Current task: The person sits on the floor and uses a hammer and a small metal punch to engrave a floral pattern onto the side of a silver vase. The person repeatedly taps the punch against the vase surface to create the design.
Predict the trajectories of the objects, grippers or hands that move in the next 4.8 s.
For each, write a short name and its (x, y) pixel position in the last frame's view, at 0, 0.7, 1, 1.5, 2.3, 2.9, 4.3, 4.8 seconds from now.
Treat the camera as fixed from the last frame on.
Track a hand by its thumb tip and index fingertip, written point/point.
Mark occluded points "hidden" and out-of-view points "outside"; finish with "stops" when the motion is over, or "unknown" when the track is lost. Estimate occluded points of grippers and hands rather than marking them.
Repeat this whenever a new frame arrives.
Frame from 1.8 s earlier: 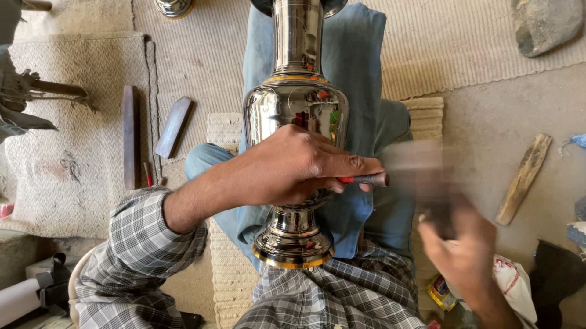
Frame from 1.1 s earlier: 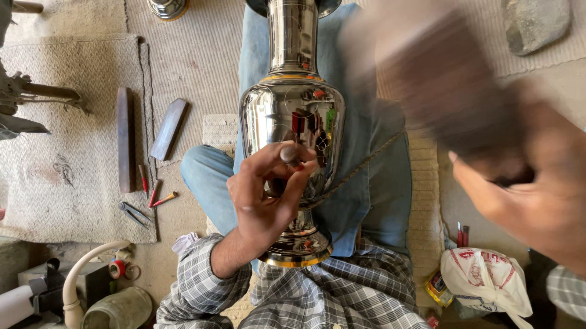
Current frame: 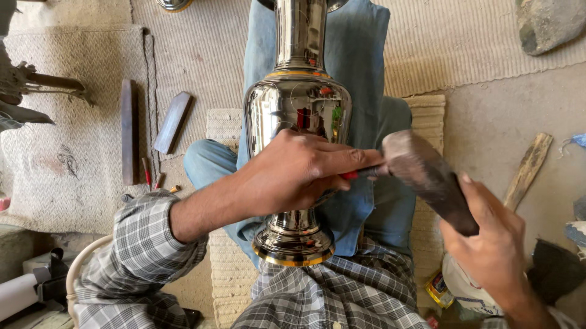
dark wooden mallet stick: (430, 181) (492, 250) (438, 222) (424, 220) (486, 232) (453, 151) (403, 154) (503, 259)
small metal punch with red band: (363, 173) (370, 209) (376, 194) (375, 200) (371, 197) (361, 161) hidden hidden
left hand: (345, 187)/(384, 158) (349, 213)/(395, 212) (355, 206)/(404, 198) (351, 203)/(401, 200) (346, 200)/(398, 193) (329, 173)/(359, 137) (271, 294)/(254, 265) unknown
right hand: (441, 215)/(461, 181) (411, 232)/(431, 227) (402, 230)/(447, 211) (410, 230)/(430, 224) (443, 226)/(489, 211) (482, 186)/(494, 143) (453, 182)/(430, 129) (379, 215)/(449, 190)

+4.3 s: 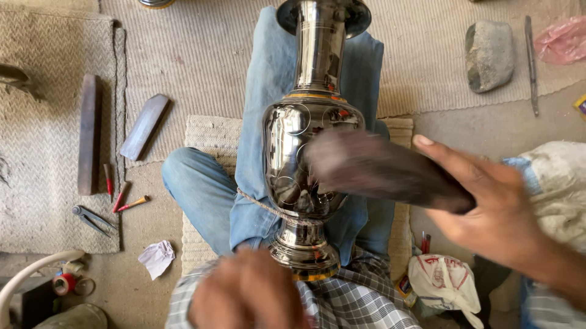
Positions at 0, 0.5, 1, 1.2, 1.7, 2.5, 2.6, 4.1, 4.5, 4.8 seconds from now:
dark wooden mallet stick: (389, 171) (467, 262) (507, 193) (526, 211) (460, 180) (411, 80) (398, 129) (418, 104) (369, 119) (359, 121)
small metal punch with red band: hidden hidden (362, 145) (371, 149) (368, 163) (302, 152) (303, 158) (315, 147) (298, 168) (305, 161)
right hand: (429, 197)/(417, 151) (360, 226)/(424, 203) (424, 228)/(443, 219) (447, 223)/(481, 199) (490, 198)/(510, 190) (499, 162)/(460, 138) (508, 161)/(467, 136) (488, 149)/(446, 86) (469, 114)/(375, 71) (482, 121)/(382, 90)

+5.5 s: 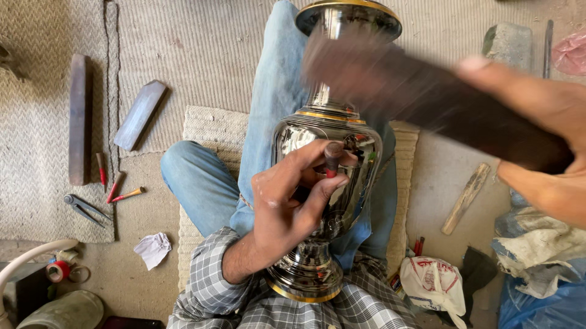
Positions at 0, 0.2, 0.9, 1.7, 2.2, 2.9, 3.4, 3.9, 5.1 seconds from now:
dark wooden mallet stick: (435, 102) (499, 76) (459, 203) (486, 222) (531, 244) (442, 138) (409, 101) (429, 43) (455, 169)
small metal punch with red band: (332, 160) (334, 161) (387, 197) (397, 196) (396, 200) (347, 160) (309, 158) (300, 162) (381, 174)
left hand: (338, 175)/(333, 140) (339, 176)/(337, 139) (353, 198)/(405, 176) (368, 199)/(427, 187) (347, 190)/(417, 192) (344, 170)/(357, 129) (328, 169)/(306, 148) (326, 170)/(293, 156) (345, 184)/(396, 155)
right hand: (500, 153)/(467, 84) (509, 170)/(495, 90) (463, 226)/(489, 199) (443, 233)/(495, 219) (464, 232)/(498, 222) (499, 163)/(503, 117) (490, 130)/(425, 92) (507, 104)/(438, 83) (469, 200)/(475, 165)

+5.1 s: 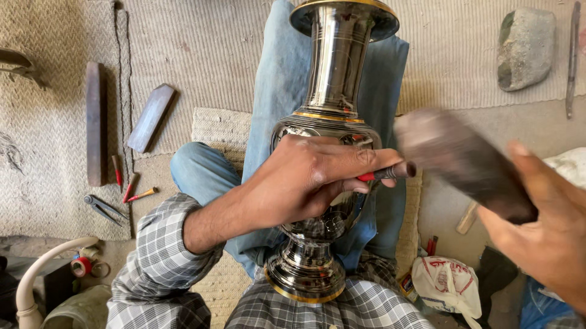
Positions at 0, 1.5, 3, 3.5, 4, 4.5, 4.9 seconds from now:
dark wooden mallet stick: (467, 166) (472, 121) (482, 245) (528, 275) (487, 214) (515, 203) (501, 111)
small metal punch with red band: (385, 173) (358, 158) (404, 206) (398, 218) (386, 191) (389, 188) (359, 155)
left hand: (348, 183)/(398, 154) (347, 176)/(362, 133) (373, 209)/(435, 205) (370, 216)/(432, 225) (355, 190)/(413, 174) (355, 184)/(409, 170) (346, 174)/(357, 133)
right hand: (483, 198)/(487, 161) (517, 172)/(509, 112) (439, 241)/(488, 231) (457, 236)/(477, 232) (461, 229)/(519, 218) (488, 216)/(530, 195) (499, 170)/(498, 138)

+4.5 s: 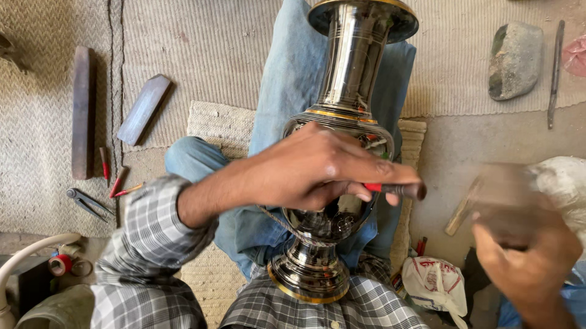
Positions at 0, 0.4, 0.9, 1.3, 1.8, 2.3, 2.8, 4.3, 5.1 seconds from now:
dark wooden mallet stick: (505, 207) (496, 118) (409, 125) (376, 121) (410, 106) (541, 76) (477, 115) (450, 185) (443, 134)
small metal punch with red band: (394, 189) (367, 155) (316, 167) (300, 173) (317, 147) (345, 138) (382, 138) (349, 170) (354, 164)
left hand: (358, 185)/(416, 172) (352, 174)/(368, 134) (331, 173)/(315, 150) (322, 179)/(289, 161) (338, 159)/(308, 137) (350, 151)/(343, 114) (362, 157)/(390, 118) (346, 186)/(364, 146) (346, 178)/(364, 141)
right hand: (479, 218)/(521, 200) (491, 175)/(493, 144) (520, 123)/(423, 96) (505, 109)/(395, 97) (496, 125)/(438, 75) (491, 131)/(496, 101) (489, 171)/(495, 131) (434, 209)/(481, 187) (481, 180)/(486, 111)

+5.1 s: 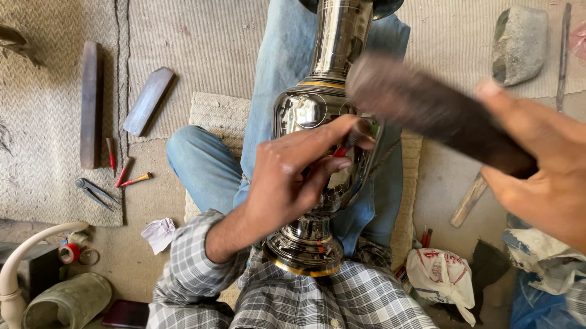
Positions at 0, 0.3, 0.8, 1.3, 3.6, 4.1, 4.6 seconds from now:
dark wooden mallet stick: (440, 114) (430, 77) (390, 143) (382, 150) (462, 222) (433, 184) (477, 212)
small metal punch with red band: (348, 143) (316, 144) hidden hidden hidden (331, 148) (373, 166)
left hand: (342, 160)/(356, 118) (325, 161)/(313, 122) (316, 180)/(277, 164) (314, 178)/(265, 161) outside (331, 165)/(341, 129) (353, 181)/(396, 152)
right hand: (482, 161)/(481, 85) (494, 128)/(447, 65) (514, 130)/(392, 114) (500, 163)/(380, 131) (397, 218)/(432, 199) (383, 213)/(397, 206) (403, 228)/(416, 226)

